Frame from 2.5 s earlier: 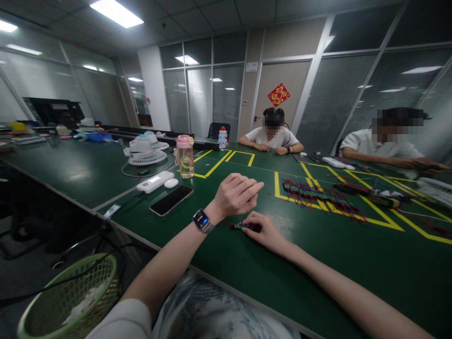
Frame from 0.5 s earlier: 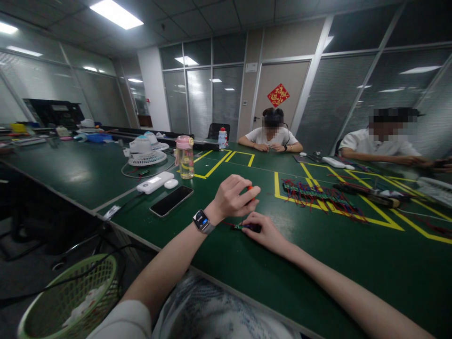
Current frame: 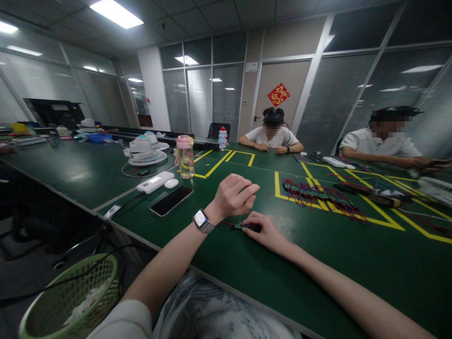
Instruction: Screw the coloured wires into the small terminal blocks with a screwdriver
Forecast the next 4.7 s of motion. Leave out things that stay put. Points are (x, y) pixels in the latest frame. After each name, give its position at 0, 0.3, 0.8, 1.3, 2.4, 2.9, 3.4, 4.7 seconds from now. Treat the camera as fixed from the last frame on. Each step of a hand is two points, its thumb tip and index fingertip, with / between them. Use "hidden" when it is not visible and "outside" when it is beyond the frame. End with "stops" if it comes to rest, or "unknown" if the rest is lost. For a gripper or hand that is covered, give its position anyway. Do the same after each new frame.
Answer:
orange and black screwdriver: (248, 202) (248, 201) (249, 201) (247, 202) (241, 198) (242, 198) (241, 196) (244, 198)
left hand: (255, 196)/(259, 190) (256, 194)/(260, 188) (258, 189)/(263, 186) (258, 190)/(261, 185) (243, 183)/(248, 178) (242, 181)/(250, 175) (240, 178)/(249, 171) (246, 183)/(251, 173)

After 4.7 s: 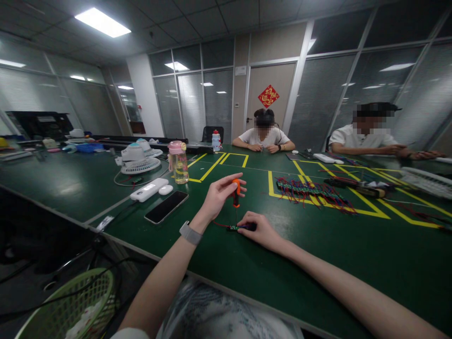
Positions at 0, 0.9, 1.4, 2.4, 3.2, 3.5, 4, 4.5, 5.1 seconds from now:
orange and black screwdriver: (237, 200) (236, 200) (232, 201) (236, 200) (234, 200) (224, 191) (218, 221) (219, 220) (205, 204)
left hand: (237, 185)/(242, 175) (237, 186)/(242, 177) (239, 188)/(239, 180) (234, 183)/(243, 174) (240, 187)/(239, 178) (220, 172)/(220, 164) (230, 232)/(233, 228) (231, 231)/(234, 225) (221, 200)/(223, 198)
right hand: (239, 230)/(237, 229) (240, 231)/(237, 230) (239, 231)/(237, 229) (240, 230)/(237, 230) (242, 231)/(235, 232) (241, 230)/(235, 232) (241, 228)/(239, 232) (244, 221)/(243, 225) (248, 227)/(247, 231)

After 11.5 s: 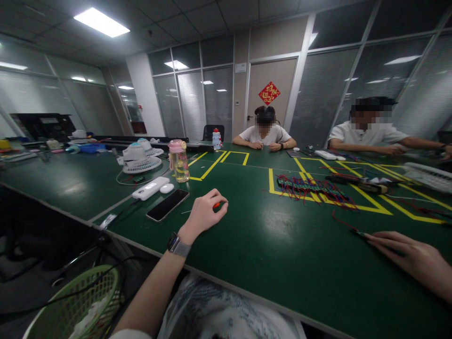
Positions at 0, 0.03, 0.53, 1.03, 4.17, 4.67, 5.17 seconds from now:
right hand: (375, 247)/(365, 240) (374, 247)/(365, 240) (376, 240)/(372, 234) (362, 196)/(367, 200) unknown

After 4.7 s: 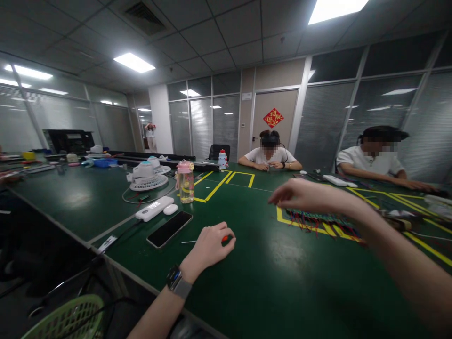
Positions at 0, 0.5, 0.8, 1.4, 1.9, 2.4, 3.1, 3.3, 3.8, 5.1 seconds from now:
orange and black screwdriver: (219, 239) (220, 240) (220, 240) (220, 240) (220, 215) (234, 218) (236, 222) (245, 224) stops
small terminal block with coloured wires: (289, 210) (290, 210) (288, 209) (274, 206) (240, 251) (244, 258) (244, 258) (244, 257) (242, 254) (241, 251)
left hand: (235, 241)/(234, 242) (235, 240)/(235, 243) (235, 240)/(235, 244) (235, 240)/(234, 243) (226, 210)/(232, 202) (241, 210)/(243, 212) (245, 213)/(246, 214) (245, 211)/(252, 211) (248, 212)/(250, 204) (248, 205)/(252, 197)
right hand: (275, 189)/(274, 186) (294, 211)/(287, 206) (292, 212)/(285, 209) (272, 208)/(270, 208) (248, 256)/(242, 254) (248, 263)/(243, 260) (248, 263)/(243, 258) (248, 263)/(243, 257) (247, 259)/(245, 259) (248, 255)/(243, 254)

